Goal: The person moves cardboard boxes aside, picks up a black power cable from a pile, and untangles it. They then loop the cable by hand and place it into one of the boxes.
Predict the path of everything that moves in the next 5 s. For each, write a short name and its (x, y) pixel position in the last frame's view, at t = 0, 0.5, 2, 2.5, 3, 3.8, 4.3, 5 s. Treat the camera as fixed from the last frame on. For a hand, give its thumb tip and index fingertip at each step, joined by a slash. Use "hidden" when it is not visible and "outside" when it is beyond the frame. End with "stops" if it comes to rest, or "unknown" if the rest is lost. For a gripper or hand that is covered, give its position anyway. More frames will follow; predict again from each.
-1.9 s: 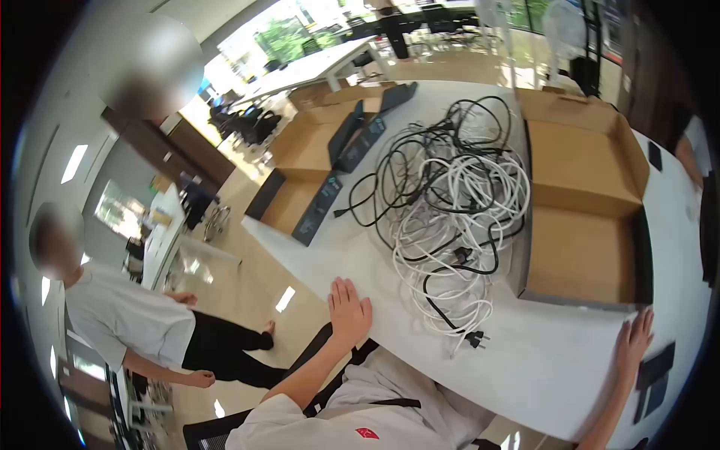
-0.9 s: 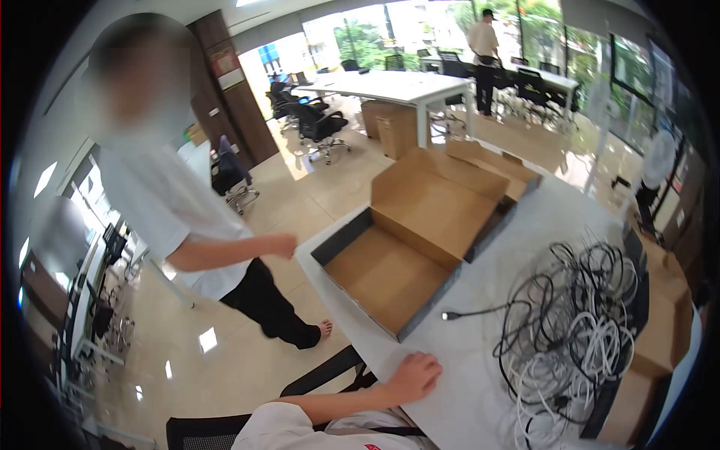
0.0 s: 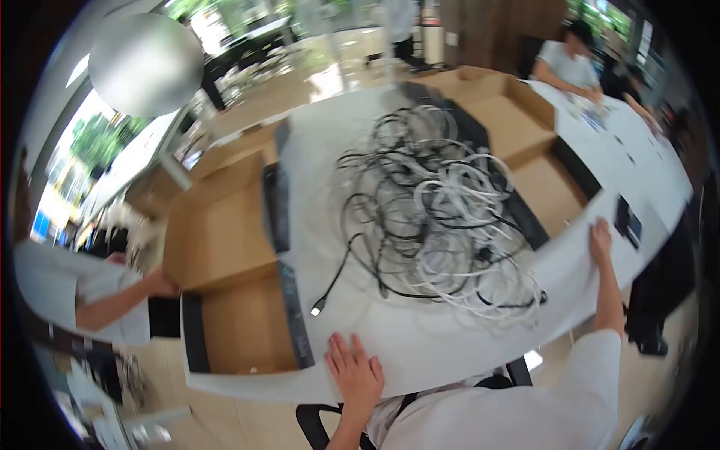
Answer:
large open cardboard box: (231, 290) (231, 290) (231, 290) (246, 297) (239, 308) (240, 318) (234, 329) (233, 323)
large open cardboard box: (526, 160) (526, 160) (534, 168) (556, 174) (579, 199) (586, 221) (588, 225) (588, 218)
left hand: (375, 361)/(354, 339) (375, 360)/(356, 337) (304, 378)/(286, 361) (298, 371)/(288, 370) (307, 373)/(295, 373) (312, 378)/(298, 373) (314, 381)/(301, 379) (333, 391)/(318, 381)
right hand: (593, 227)/(599, 220) (588, 226)/(602, 222) (565, 251)/(571, 240) (566, 258)/(573, 250) (570, 291)/(577, 286) (569, 294)/(576, 288) (566, 296)/(572, 286) (649, 298)/(663, 235)

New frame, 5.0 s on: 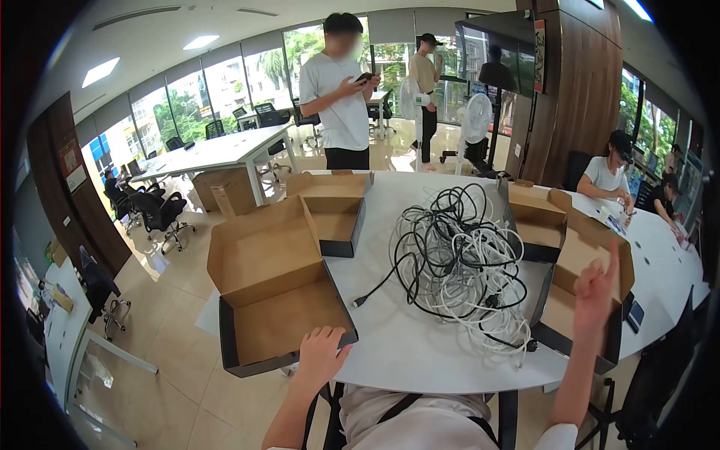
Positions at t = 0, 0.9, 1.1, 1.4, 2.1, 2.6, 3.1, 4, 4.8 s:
black power cable: (457, 208) (457, 208) (457, 208) (457, 208) (457, 208) (457, 208) (455, 209) (486, 162) (485, 133)
left hand: (349, 346)/(342, 332) (348, 336)/(344, 330) (363, 335)/(361, 329) (383, 319)/(382, 312) (416, 292)/(417, 280) (428, 313)/(431, 290) (423, 309)/(425, 284) (420, 312)/(424, 286) (417, 302)/(420, 283)
right hand: (597, 275)/(608, 241) (642, 339)/(643, 294) (613, 313)/(604, 282) (535, 261)/(535, 247) (505, 228)/(504, 219) (462, 209)/(461, 200) (445, 207)/(450, 202) (491, 139)/(487, 144) (491, 97)/(487, 110)

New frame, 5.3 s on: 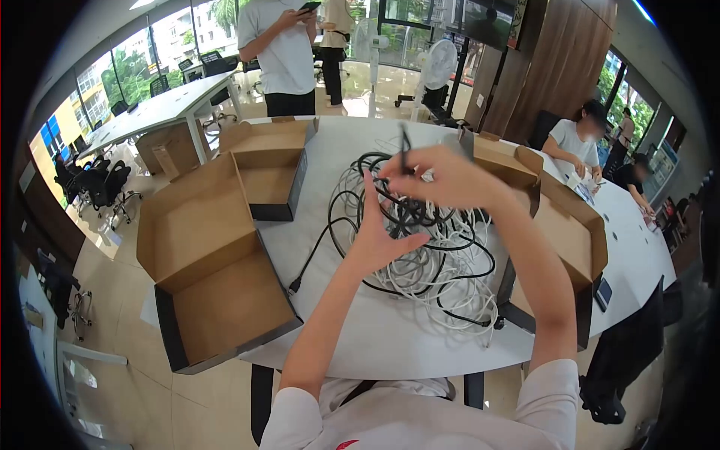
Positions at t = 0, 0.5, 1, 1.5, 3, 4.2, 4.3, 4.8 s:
black power cable: (403, 197) (393, 169) (328, 162) (314, 187) (436, 269) (404, 273) (402, 274) (407, 278)
black smartphone: hidden hidden hidden hidden (621, 289) (601, 274) (602, 273) (610, 271)
left hand: (420, 237)/(383, 177) (380, 176)/(382, 174) (331, 141)/(342, 153) (300, 169)/(307, 185) (425, 266)/(424, 235) (390, 275)/(375, 268) (389, 276)/(374, 270) (393, 278)/(390, 279)
right hand: (400, 188)/(387, 172) (431, 148)/(420, 133) (446, 190)/(433, 175) (458, 142)/(455, 140) (468, 241)/(458, 241) (590, 282)/(593, 290) (590, 283)/(592, 287) (604, 281)/(612, 289)

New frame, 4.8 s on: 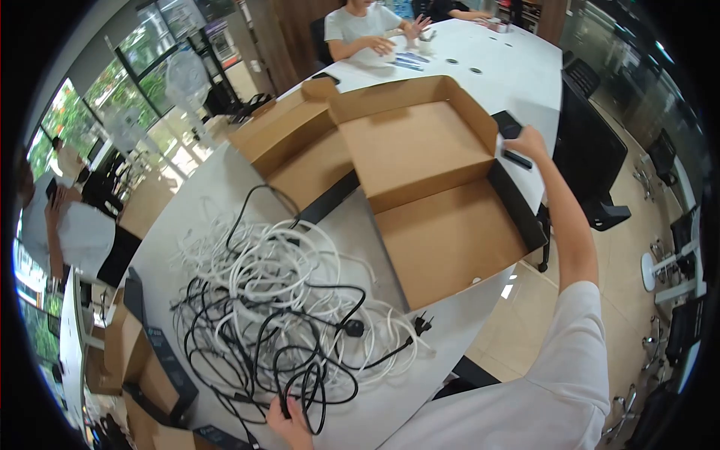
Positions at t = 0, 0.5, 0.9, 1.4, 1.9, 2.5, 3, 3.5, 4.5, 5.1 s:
black power cable: (299, 377) (325, 395) (316, 389) (303, 395) (297, 401) (290, 423) (300, 444) (316, 429) (310, 447) outside
black smartphone: (507, 126) (388, 239) (319, 279) (330, 297) (337, 259) (341, 253) (345, 261) stops
left hand: (287, 398)/(288, 394) (329, 416)/(320, 402) (345, 415)/(317, 391) (327, 413)/(296, 407) (323, 421)/(289, 416) (298, 443)/(291, 424) outside/(303, 438) outside outside outside
right hand: (508, 142)/(524, 141) (434, 244)/(420, 254) (327, 261)/(346, 268) (325, 282)/(346, 284) (326, 287)/(359, 259) (327, 289)/(363, 246) (314, 449)/(298, 430) (361, 373)/(349, 363) outside/(367, 444) outside

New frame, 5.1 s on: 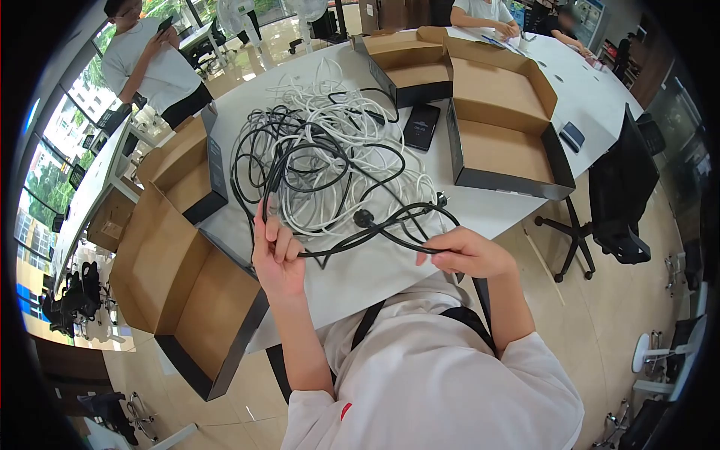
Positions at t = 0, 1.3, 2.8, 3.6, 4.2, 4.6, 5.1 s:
black power cable: (349, 219) (373, 186) (330, 232) (354, 211) (358, 223) (376, 218) (371, 266)
left hand: (255, 221)/(267, 197) (238, 273)/(235, 236) (313, 243)/(310, 234) (309, 215)/(318, 212) (297, 189)/(323, 204) (308, 230)/(327, 202) (336, 239)/(352, 231)
right hand: (433, 257)/(423, 262) (497, 124)/(465, 116) (293, 185)/(294, 189) (375, 122)/(399, 89) (376, 222)/(377, 218) (414, 177)/(402, 186) (375, 246)/(378, 247)

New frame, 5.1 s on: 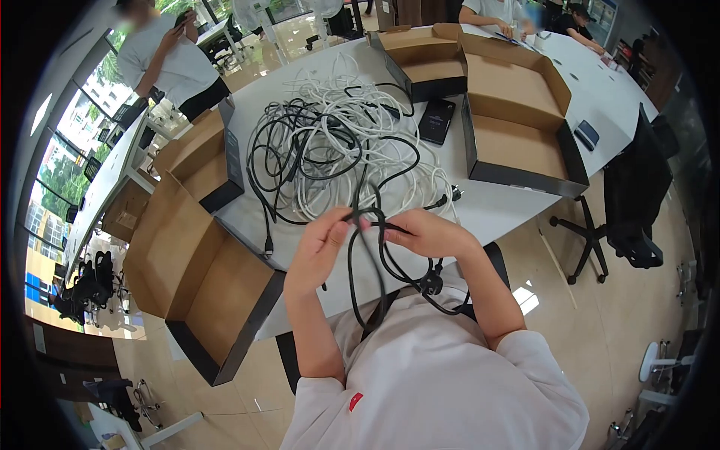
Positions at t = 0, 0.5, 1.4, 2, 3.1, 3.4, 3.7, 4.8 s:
black power cable: (382, 253) (390, 236) (371, 265) (383, 236) (391, 253) (361, 243) (364, 275) (445, 266)
left hand: (348, 223)/(365, 217) (383, 272)/(397, 224) (306, 247)/(393, 249) (243, 233)/(298, 215) (291, 247)/(380, 226) (262, 258)/(296, 217) (246, 271)/(269, 220) (317, 261)/(306, 252)
right hand: (387, 234)/(390, 236) (391, 242)/(382, 195) (395, 242)/(399, 229) (490, 149)/(480, 164) (467, 152)/(458, 161) (432, 162)/(413, 154) (399, 199)/(384, 216) (562, 125)/(554, 126)

